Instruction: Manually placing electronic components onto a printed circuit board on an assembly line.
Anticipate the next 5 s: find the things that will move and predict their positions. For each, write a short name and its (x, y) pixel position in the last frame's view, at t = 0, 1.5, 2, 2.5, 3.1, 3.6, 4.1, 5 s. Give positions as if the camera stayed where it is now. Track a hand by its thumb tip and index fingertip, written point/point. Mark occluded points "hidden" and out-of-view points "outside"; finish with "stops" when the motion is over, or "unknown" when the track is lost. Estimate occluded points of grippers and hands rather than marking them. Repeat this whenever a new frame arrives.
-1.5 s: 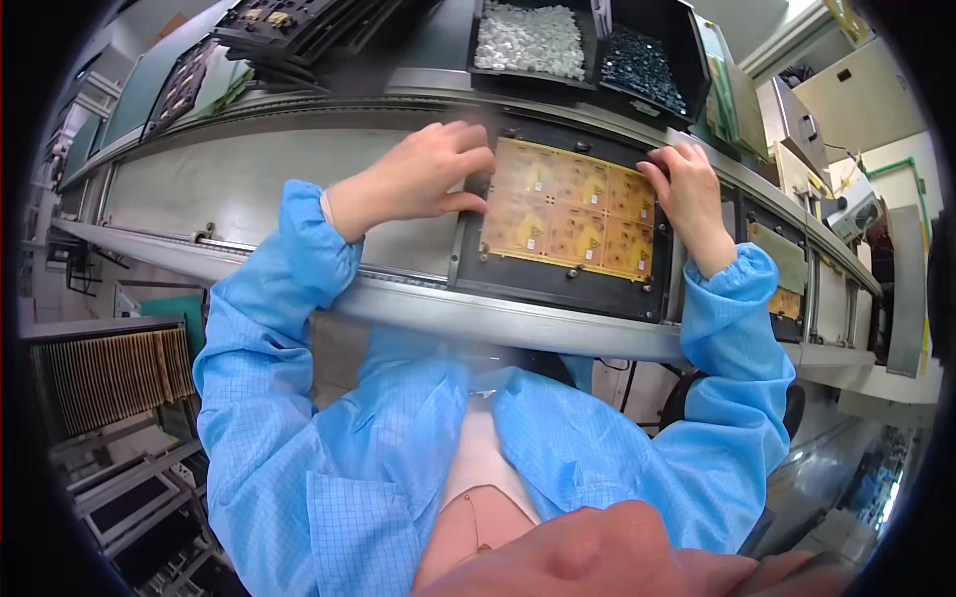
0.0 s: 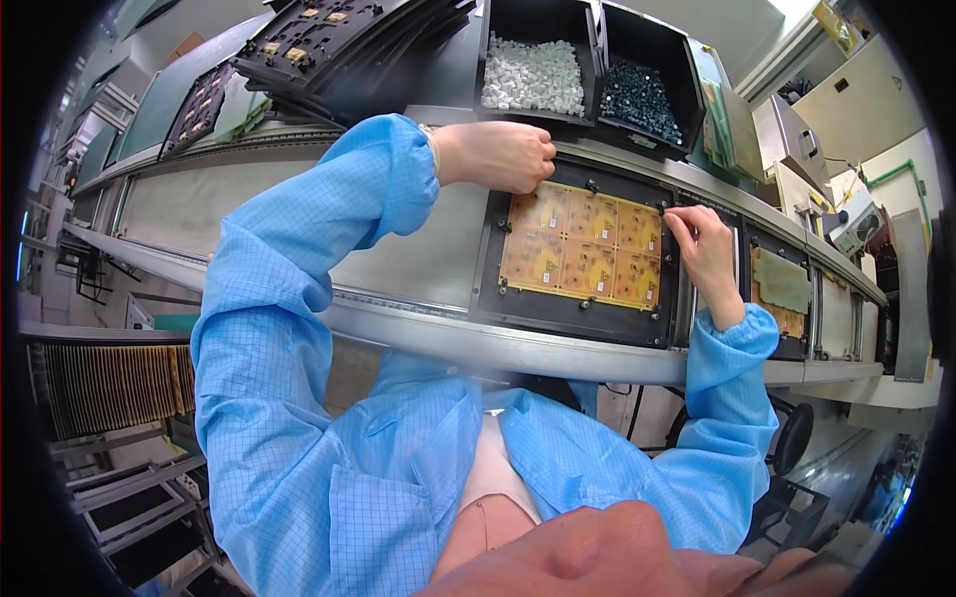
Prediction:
small white connector: hidden hidden hidden (606, 181) (621, 179) hidden hidden (633, 198)
left hand: (518, 168)/(512, 166) (529, 93)/(525, 88) (551, 115)/(551, 115) (583, 181)/(582, 180) (587, 177)/(594, 168) (589, 175)/(601, 166) (595, 181)/(607, 171) (567, 93)/(563, 92)
right hand: (670, 217)/(672, 213) (624, 107)/(625, 97) (638, 89)/(635, 87) (637, 195)/(626, 186) (626, 193)/(618, 187) (637, 192)/(628, 186) (641, 197)/(632, 192) (657, 211)/(648, 203)

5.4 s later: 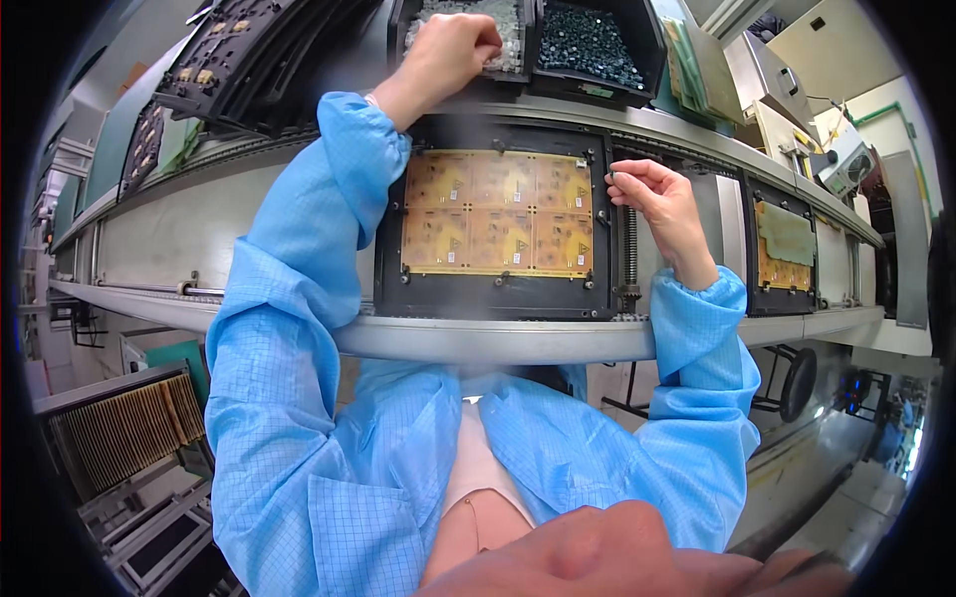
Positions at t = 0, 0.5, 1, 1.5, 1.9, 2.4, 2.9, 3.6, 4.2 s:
small white connector: hidden hidden hidden hidden hidden hidden (557, 179) (545, 181) (535, 183)
small dark capacitor: (609, 178) (602, 172) (601, 178) (593, 179) (599, 180) (525, 167) stops
left hand: (494, 47)/(496, 38) (504, 93)/(513, 84) (499, 115)/(508, 104) (489, 117)/(499, 103) (496, 112)/(503, 106) (488, 127)/(497, 119) (552, 179)/(559, 171) (568, 186)/(566, 175) (525, 168)/(526, 173)
right hand: (620, 176)/(612, 166) (619, 178)/(614, 167) (625, 181)/(619, 171) (624, 184)/(618, 176) (632, 182)/(625, 170) (639, 126)/(630, 114) (606, 68)/(606, 63) (613, 100)/(605, 90) (569, 169)/(557, 164)

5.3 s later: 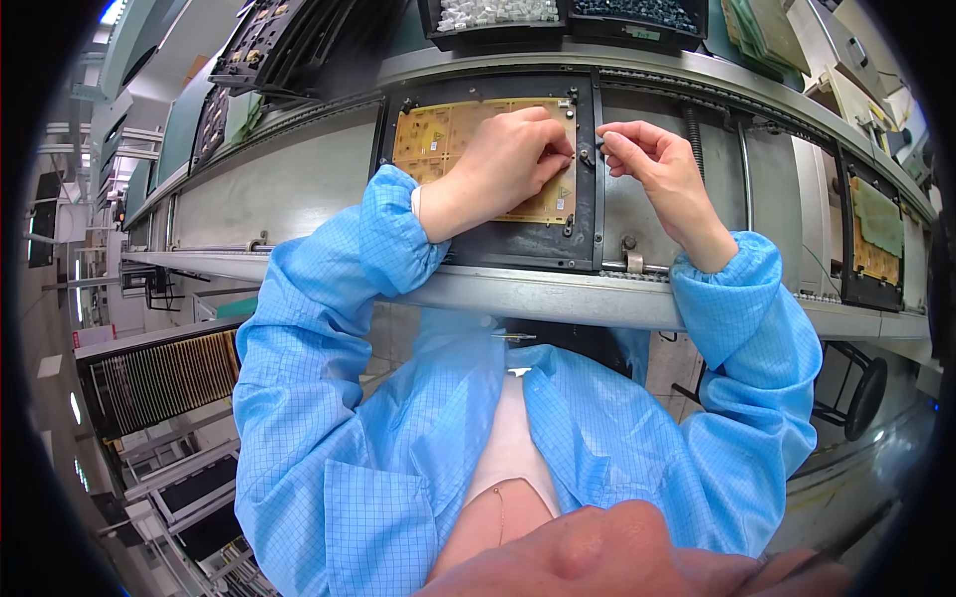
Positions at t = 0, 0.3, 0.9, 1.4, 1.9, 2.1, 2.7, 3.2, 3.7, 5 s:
small white connector: (572, 155) (571, 183) stops
small white connector: hidden hidden hidden (477, 106) (449, 127) (448, 124) (478, 137) hidden hidden (515, 128)
small dark capacitor: (600, 140) (630, 149) (583, 178) (566, 197) (565, 200) (567, 199) stops
small dark capacitor: hidden hidden hidden hidden hidden hidden hidden hidden (589, 11) (524, 138)
left hand: (567, 162)/(564, 150) (545, 71)/(541, 66) (532, 13)/(528, 15) (526, 85)/(536, 76) (507, 97)/(518, 94) (514, 107)/(521, 100) (517, 135)/(529, 125) (554, 114)/(561, 107) (554, 111)/(557, 109) (572, 18)/(571, 16)
right hand: (609, 135)/(597, 130) (647, 148)/(633, 139) (646, 179)/(633, 165) (640, 198)/(631, 187) (647, 194)/(633, 175) (638, 204)/(621, 189) (649, 25)/(647, 13) (654, 21)/(653, 16) (643, 13)/(643, 7) (607, 144)/(601, 128)

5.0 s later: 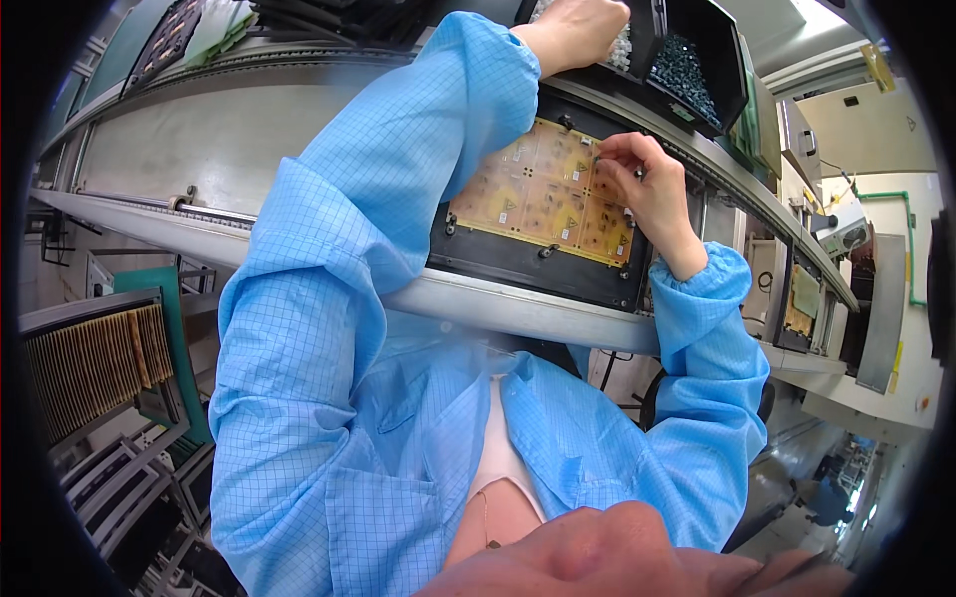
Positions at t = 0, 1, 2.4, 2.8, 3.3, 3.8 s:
small white connector: hidden (619, 112) hidden (625, 215) stops
small dark capacitor: (596, 154) (640, 172) stops
small dark capacitor: hidden hidden (656, 116) (662, 160) (631, 192) (611, 214)
left hand: (604, 35)/(603, 33) (609, 103)/(610, 98) (568, 173)/(553, 162) (573, 163)/(564, 151) (552, 14)/(547, 17) (589, 126)/(589, 116)
right hand: (605, 164)/(604, 148) (688, 97)/(690, 82) (659, 118)/(656, 110) (667, 160)/(657, 150) (641, 194)/(624, 177) (622, 216)/(610, 208)

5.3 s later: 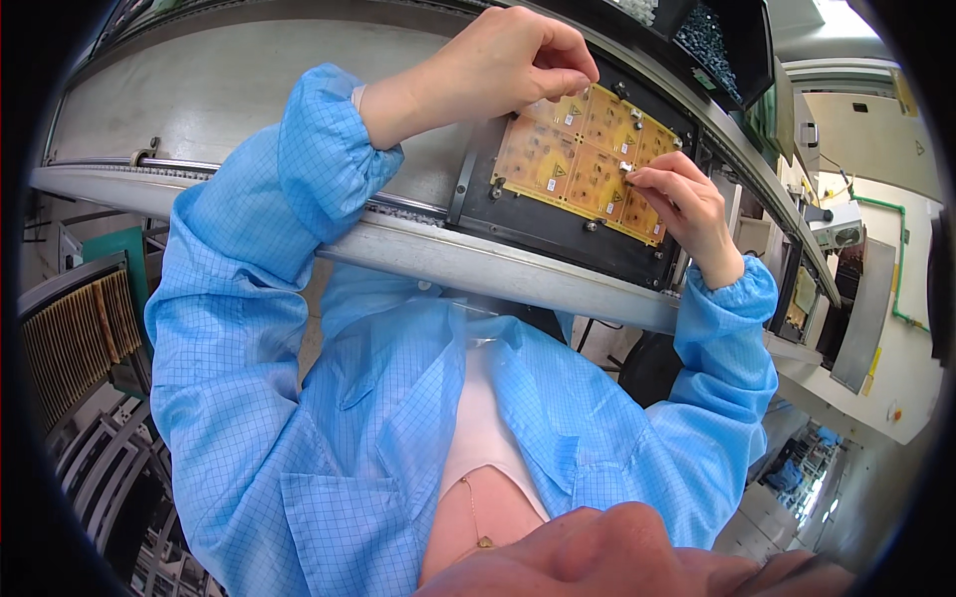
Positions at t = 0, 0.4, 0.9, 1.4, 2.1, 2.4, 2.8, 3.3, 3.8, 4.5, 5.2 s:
small white connector: (589, 87) (579, 84) (597, 115) (597, 113) (590, 98) (596, 76) (609, 75) (628, 95) (645, 115) stops
small dark capacitor: (627, 179) (619, 176) (641, 194) (645, 189) (680, 202) stops
small dark capacitor: hidden hidden hidden hidden hidden hidden (711, 77) (699, 90) (671, 130) (625, 121) (671, 118)
left hand: (582, 84)/(586, 80) (575, 85)/(581, 78) (582, 109)/(589, 122) (579, 110)/(585, 111) (568, 100)/(568, 98) (564, 79)/(569, 72) (578, 67)/(581, 62) (574, 63)/(570, 57) outside (586, 64)/(600, 59) (588, 68)/(601, 68)
right hand: (641, 192)/(637, 178) (636, 192)/(631, 177) (682, 114)/(688, 104) (642, 189)/(661, 183) (685, 20)/(689, 14) (703, 11)/(706, 5) (693, 74)/(689, 53) (683, 90)/(677, 80) (671, 129)/(651, 108) (637, 130)/(634, 119) (681, 123)/(681, 113)

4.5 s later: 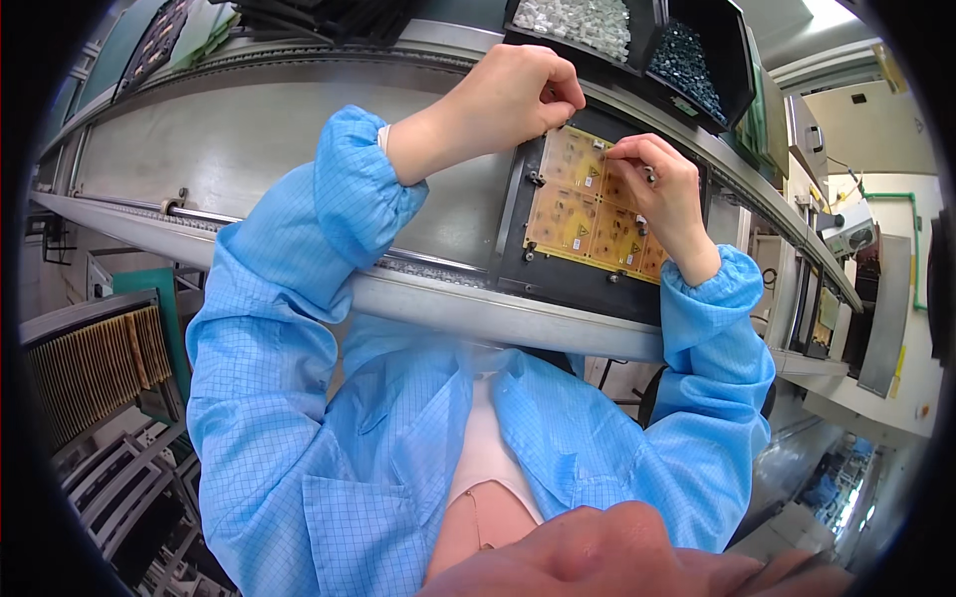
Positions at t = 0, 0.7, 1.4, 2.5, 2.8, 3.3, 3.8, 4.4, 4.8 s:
small white connector: hidden (574, 113) (571, 126) (596, 133) (588, 128) (578, 137) (578, 146) (599, 170) (590, 165)
small dark capacitor: (603, 155) (644, 145) (663, 135) (625, 165) (620, 160) (646, 150) stops
small dark capacitor: hidden hidden hidden hidden hidden hidden hidden (667, 65) (665, 128)
left hand: (564, 106)/(576, 100) (566, 110)/(578, 108) (560, 122)/(574, 122) (584, 136)/(602, 132) (578, 128)/(597, 125) (570, 136)/(584, 136) (575, 145)/(579, 143) (592, 163)/(599, 152) (588, 162)/(594, 146)
right hand: (621, 160)/(617, 151) (663, 147)/(662, 138) (669, 143)/(664, 135) (646, 169)/(644, 158) (646, 166)/(641, 157) (693, 75)/(696, 59) (669, 41)/(670, 35) (680, 77)/(675, 62) (674, 139)/(668, 122)

